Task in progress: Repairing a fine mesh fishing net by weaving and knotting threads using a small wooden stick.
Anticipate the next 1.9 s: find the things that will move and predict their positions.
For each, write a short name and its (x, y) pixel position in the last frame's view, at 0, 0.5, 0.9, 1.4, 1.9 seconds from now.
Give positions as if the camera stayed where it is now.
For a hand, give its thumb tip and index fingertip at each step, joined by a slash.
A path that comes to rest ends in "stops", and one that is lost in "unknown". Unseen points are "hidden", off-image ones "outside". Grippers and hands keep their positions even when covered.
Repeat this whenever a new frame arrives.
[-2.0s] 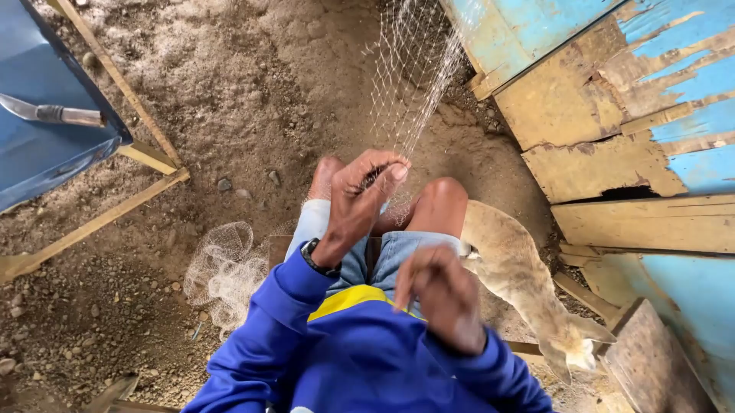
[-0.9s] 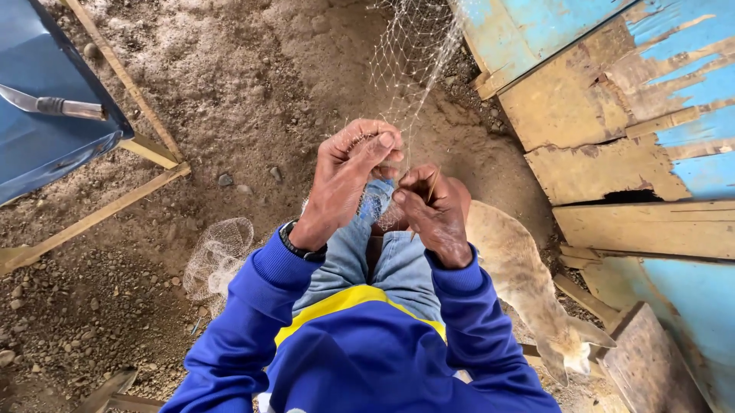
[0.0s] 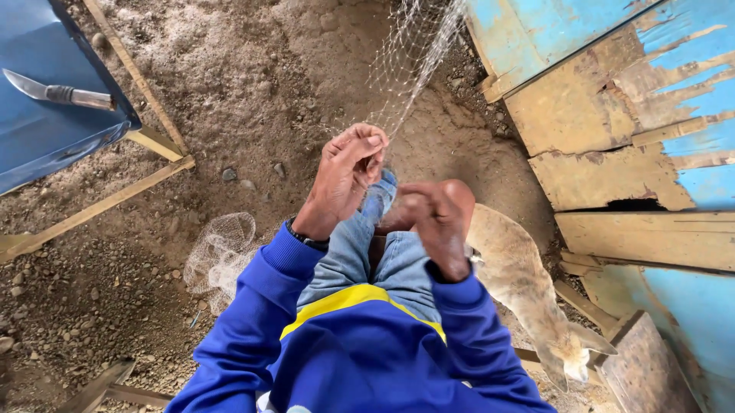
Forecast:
white fine mesh fishing net: (411, 67) (403, 63) (401, 69) (404, 81) (416, 81)
small wooden stick: hidden hidden (659, 254) (674, 186) hidden
left hand: (380, 138)/(384, 141) (377, 138)/(383, 141) (379, 145)/(384, 153) (390, 163)/(391, 162) (412, 182)/(402, 165)
right hand: (409, 197)/(409, 186) (461, 217)/(447, 201) (642, 249)/(653, 260) (729, 173)/(718, 158) (399, 306)/(372, 276)

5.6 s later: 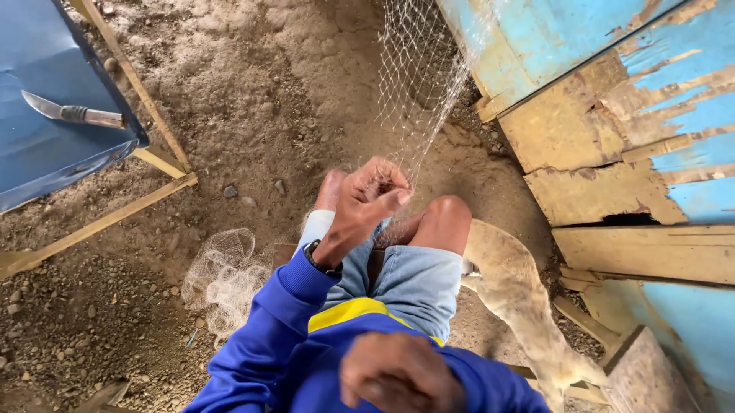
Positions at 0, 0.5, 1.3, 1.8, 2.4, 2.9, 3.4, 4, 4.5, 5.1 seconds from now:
small wooden stick: hidden hidden (433, 183) (447, 209) (466, 245) (463, 185) (466, 188) (459, 187) (453, 188) (463, 193)
left hand: (409, 193)/(401, 189) (391, 172)/(395, 178) (387, 164)/(396, 175) (404, 177)/(411, 185) (416, 187)/(406, 174) (402, 188)/(406, 180) (400, 183)/(404, 182) (407, 185)/(410, 178) (408, 184)/(409, 180) (400, 172)/(408, 171)
right hand: (369, 387)/(352, 377) (444, 201)/(441, 196) (436, 182)/(435, 175) (418, 202)/(418, 190) (445, 256)/(433, 243) (437, 178)/(431, 166) (437, 164)/(434, 161) (432, 165)/(429, 163) (430, 169)/(425, 168) (435, 169)/(431, 166)

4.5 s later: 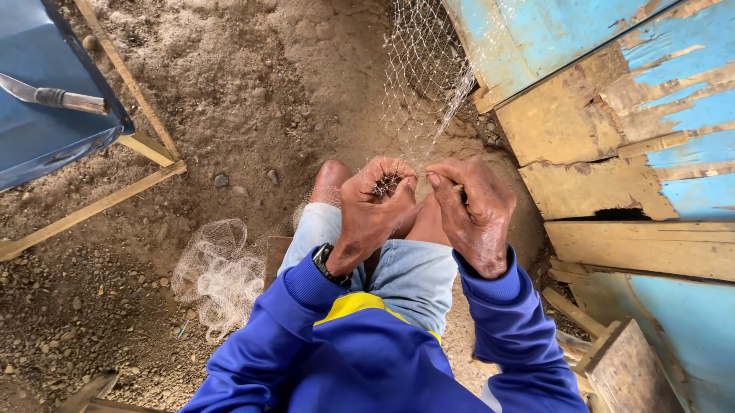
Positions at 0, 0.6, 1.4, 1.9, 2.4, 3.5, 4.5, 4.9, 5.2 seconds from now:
white fine mesh fishing net: (425, 92) (420, 87) (413, 82) (413, 85) (418, 86) (422, 83) (414, 75) (395, 61) (399, 63)
small wooden stick: (458, 188) (468, 193) (466, 193) (560, 173) (583, 173) hidden (597, 165) (569, 219) (518, 195)
left hand: (409, 182)/(411, 178) (402, 171)/(410, 170) (396, 176)/(404, 168) (393, 175)/(403, 173) (398, 177)/(405, 172) (408, 173)/(408, 170) (396, 165)/(397, 170) (370, 146)/(376, 147) (372, 161)/(381, 160)
right hand: (435, 169)/(430, 168) (439, 168)/(435, 165) (441, 189)/(433, 173) (511, 162)/(508, 158) (530, 157)/(529, 157) (481, 270)/(454, 254) (577, 147)/(558, 142) (572, 218)/(566, 219) (516, 177)/(512, 165)

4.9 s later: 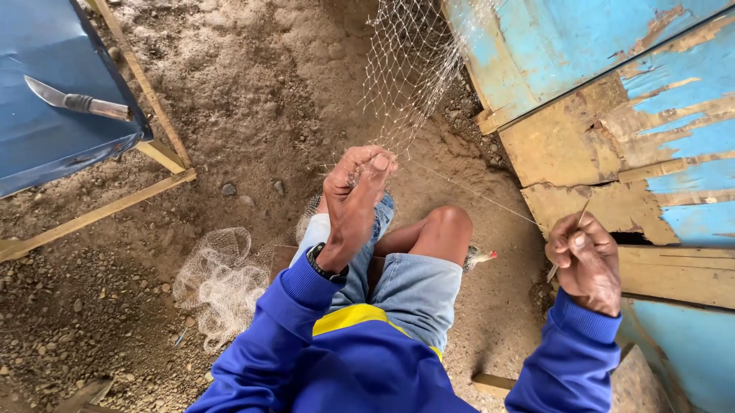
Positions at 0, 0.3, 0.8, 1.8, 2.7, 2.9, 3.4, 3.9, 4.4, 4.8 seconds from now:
white fine mesh fishing net: (409, 83) (413, 84) (416, 85) (412, 94) (410, 95) (423, 105) (427, 115) (421, 118) (428, 122) (426, 123)
small wooden stick: (571, 237) (521, 213) (485, 142) (489, 123) (644, 236) (605, 296) (481, 310) (453, 301) (449, 310) (424, 315)
left hand: (383, 159)/(388, 161) (383, 173)/(392, 173) (385, 179)/(393, 179) (384, 182)/(390, 182) (377, 184)/(383, 192) (394, 195)/(395, 203) (393, 201)/(398, 206) (392, 199)/(390, 202) (411, 213)/(413, 210) (413, 222)/(415, 213)
right hand: (573, 236)/(568, 238) (519, 196)/(516, 184) (467, 146)/(459, 135) (463, 145)/(451, 133) (699, 269)/(713, 248) (660, 288)/(660, 271) (484, 309)/(472, 300) (456, 301)/(443, 283) (452, 309)/(440, 288) (435, 328)/(420, 307)

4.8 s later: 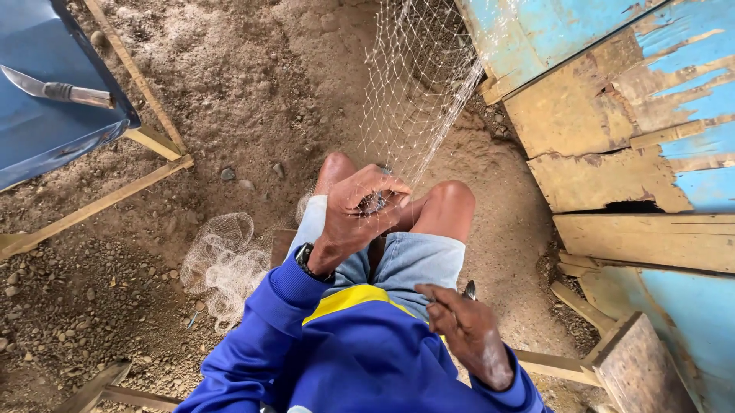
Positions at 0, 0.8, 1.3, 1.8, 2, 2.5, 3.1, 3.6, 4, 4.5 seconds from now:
white fine mesh fishing net: (416, 94) (415, 86) (419, 76) (422, 76) (420, 78) (421, 77) (423, 78) (434, 89) (441, 98) (443, 110)
small wooden stick: (421, 296) (337, 314) (398, 239) (449, 175) (443, 176) (431, 167) (423, 304) (438, 247) (430, 247) (422, 248)
left hand: (405, 202)/(407, 192) (406, 194)/(404, 196) (414, 181)/(407, 187) (414, 188)/(411, 184) (411, 185)/(408, 180) (419, 182)/(417, 180) (418, 179)/(415, 178) (424, 195)/(426, 189) (424, 207)/(424, 204) (423, 212)/(425, 207)
right hand: (432, 309)/(418, 287) (343, 332)/(326, 301) (528, 166)/(533, 158) (444, 173)/(441, 170) (443, 173)/(440, 171) (433, 179)/(438, 168) (456, 355)/(451, 337) (448, 234)/(428, 226) (427, 239)/(419, 227) (418, 245)/(415, 233)

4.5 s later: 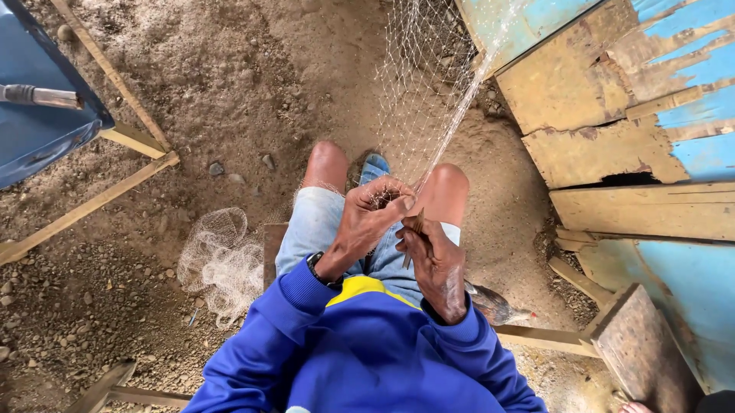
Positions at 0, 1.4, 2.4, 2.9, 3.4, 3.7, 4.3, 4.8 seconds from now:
white fine mesh fishing net: (427, 92) (418, 89) (422, 82) (415, 77) (399, 66) (388, 45) (397, 39) (406, 44)
small wooden stick: (413, 237) (442, 233) (454, 234) (419, 274) (383, 254) (305, 340) (525, 92) (466, 128)
left hand: (412, 200)/(414, 195) (409, 194)/(407, 193) (419, 190)/(418, 182) (408, 199)/(411, 192) (406, 177)/(396, 182) (388, 152)/(388, 147) (399, 156)/(394, 155) (407, 162)/(402, 158)
right hand: (409, 235)/(405, 222) (436, 227)/(428, 219) (447, 232)/(437, 224) (418, 272)/(395, 258) (377, 267)/(357, 251) (275, 384)/(259, 371) (474, 105)/(473, 96) (437, 141)/(429, 134)

